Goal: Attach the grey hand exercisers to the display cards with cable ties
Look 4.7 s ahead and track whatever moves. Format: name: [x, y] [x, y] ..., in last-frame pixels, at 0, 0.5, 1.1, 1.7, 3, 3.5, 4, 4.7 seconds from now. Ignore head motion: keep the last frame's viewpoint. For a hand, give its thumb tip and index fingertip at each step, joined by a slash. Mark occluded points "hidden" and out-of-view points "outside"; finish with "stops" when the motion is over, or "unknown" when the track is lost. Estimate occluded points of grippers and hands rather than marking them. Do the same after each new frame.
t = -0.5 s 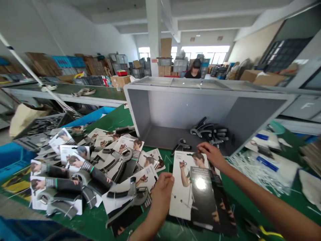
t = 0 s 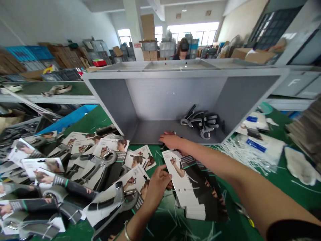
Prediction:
printed display card: [188, 179] [197, 187] stops
grey hand exerciser: [169, 140] [185, 133] [195, 182] [194, 186] [194, 183] [195, 183] [195, 180] [193, 183]
left hand: [172, 175]/[169, 169] [173, 174]/[172, 167] [180, 181]/[179, 169] [178, 173]/[184, 171] [192, 175]/[195, 175] [193, 175]/[194, 178] [200, 195]/[199, 199] [190, 206]/[182, 194]
right hand: [166, 142]/[161, 143] [183, 130]/[182, 130] [205, 179]/[205, 173] [203, 196]/[198, 192] [196, 186]/[196, 189] [196, 181]/[194, 182] [199, 179]/[198, 169] [198, 205]/[196, 204]

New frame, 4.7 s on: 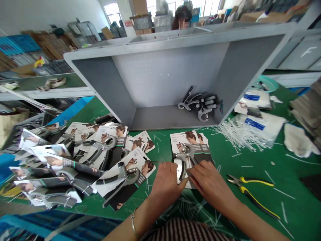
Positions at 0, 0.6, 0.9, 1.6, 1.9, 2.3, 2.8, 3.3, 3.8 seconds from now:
left hand: [185, 178]/[178, 169] [185, 172]/[187, 170] stops

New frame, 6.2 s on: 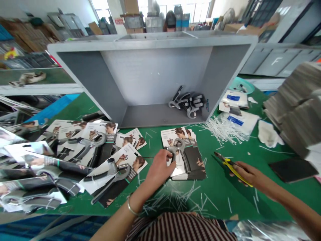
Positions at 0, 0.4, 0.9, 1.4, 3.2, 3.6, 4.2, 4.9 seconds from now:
printed display card: [183, 155] [183, 155] [183, 155] [183, 155] [105, 145] [103, 138] stops
grey hand exerciser: [179, 152] [178, 151] [177, 150] [179, 151] [95, 143] [98, 139] stops
yellow-handled cutting pliers: [232, 167] [200, 166] [195, 159] [202, 189] [215, 165] stops
white cable tie: hidden hidden hidden hidden hidden hidden [214, 127] [183, 150]
left hand: [173, 162]/[173, 158] [174, 160]/[172, 157] [175, 160]/[172, 156] [174, 158]/[172, 156] [128, 140]/[128, 140] [178, 151]/[175, 141] [174, 150]/[172, 143] [184, 152]/[184, 153]
right hand: [231, 169]/[227, 170] [202, 168]/[197, 172] [193, 159]/[196, 167] [201, 187]/[193, 193] [215, 144]/[212, 143] [210, 126]/[209, 128] [212, 123]/[210, 126] [185, 151]/[186, 156]

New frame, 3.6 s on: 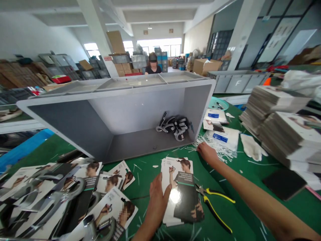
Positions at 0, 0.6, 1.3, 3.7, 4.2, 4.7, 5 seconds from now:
printed display card: [183, 191] [180, 188] [176, 188] [165, 199] [166, 212] [171, 211] [168, 218]
white cable tie: hidden [201, 150] [173, 188] [177, 186] [170, 185] [175, 187] [177, 195]
left hand: [170, 186]/[166, 172] [165, 185]/[162, 176] [174, 190]/[175, 191] [161, 193]/[161, 193] [159, 207]/[163, 196] [161, 210]/[170, 207] [163, 214]/[171, 213]
right hand: [198, 148]/[198, 150] [198, 146]/[198, 148] [175, 190]/[177, 194] [169, 190]/[166, 190] [167, 196]/[166, 198] [173, 191]/[171, 193] [175, 198]/[173, 199]

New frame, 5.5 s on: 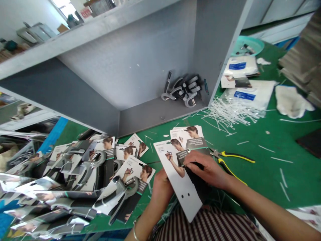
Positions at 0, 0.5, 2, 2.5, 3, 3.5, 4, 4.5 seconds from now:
printed display card: [181, 178] [179, 168] [180, 158] [182, 161] [189, 162] [203, 201] [204, 204] [209, 194]
white cable tie: hidden hidden [213, 117] [178, 154] [175, 148] [184, 173] [192, 167] [190, 148]
left hand: [176, 172]/[179, 173] [171, 165]/[167, 156] [161, 157]/[162, 151] [165, 151]/[172, 152] [172, 149]/[179, 154] [177, 178]/[179, 179] [181, 196]/[184, 194] [176, 181]/[185, 181]
right hand: [188, 165]/[184, 166] [185, 165]/[185, 168] [215, 119]/[214, 120] [187, 152]/[188, 154] [178, 151]/[180, 153] [187, 177]/[191, 180] [187, 179]/[186, 176] [181, 164]/[183, 162]

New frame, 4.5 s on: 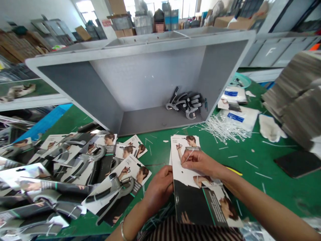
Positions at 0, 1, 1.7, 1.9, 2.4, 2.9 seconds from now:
printed display card: [205, 195] [203, 211] [203, 191] [200, 182] [190, 162] [195, 165]
white cable tie: [191, 153] [183, 179] [185, 178] [182, 183] [194, 177] hidden
grey hand exerciser: [192, 111] [192, 111] [192, 111] [192, 111] [198, 112] [200, 153]
left hand: [175, 182]/[183, 182] [169, 181]/[169, 174] [185, 176]/[186, 180] [175, 168]/[177, 168] [173, 174]/[171, 167] [186, 153]/[190, 138]
right hand: [183, 165]/[183, 165] [179, 189]/[179, 185] [186, 172]/[188, 173] [192, 131]/[191, 131] [195, 114]/[195, 115] [204, 138]/[205, 141]

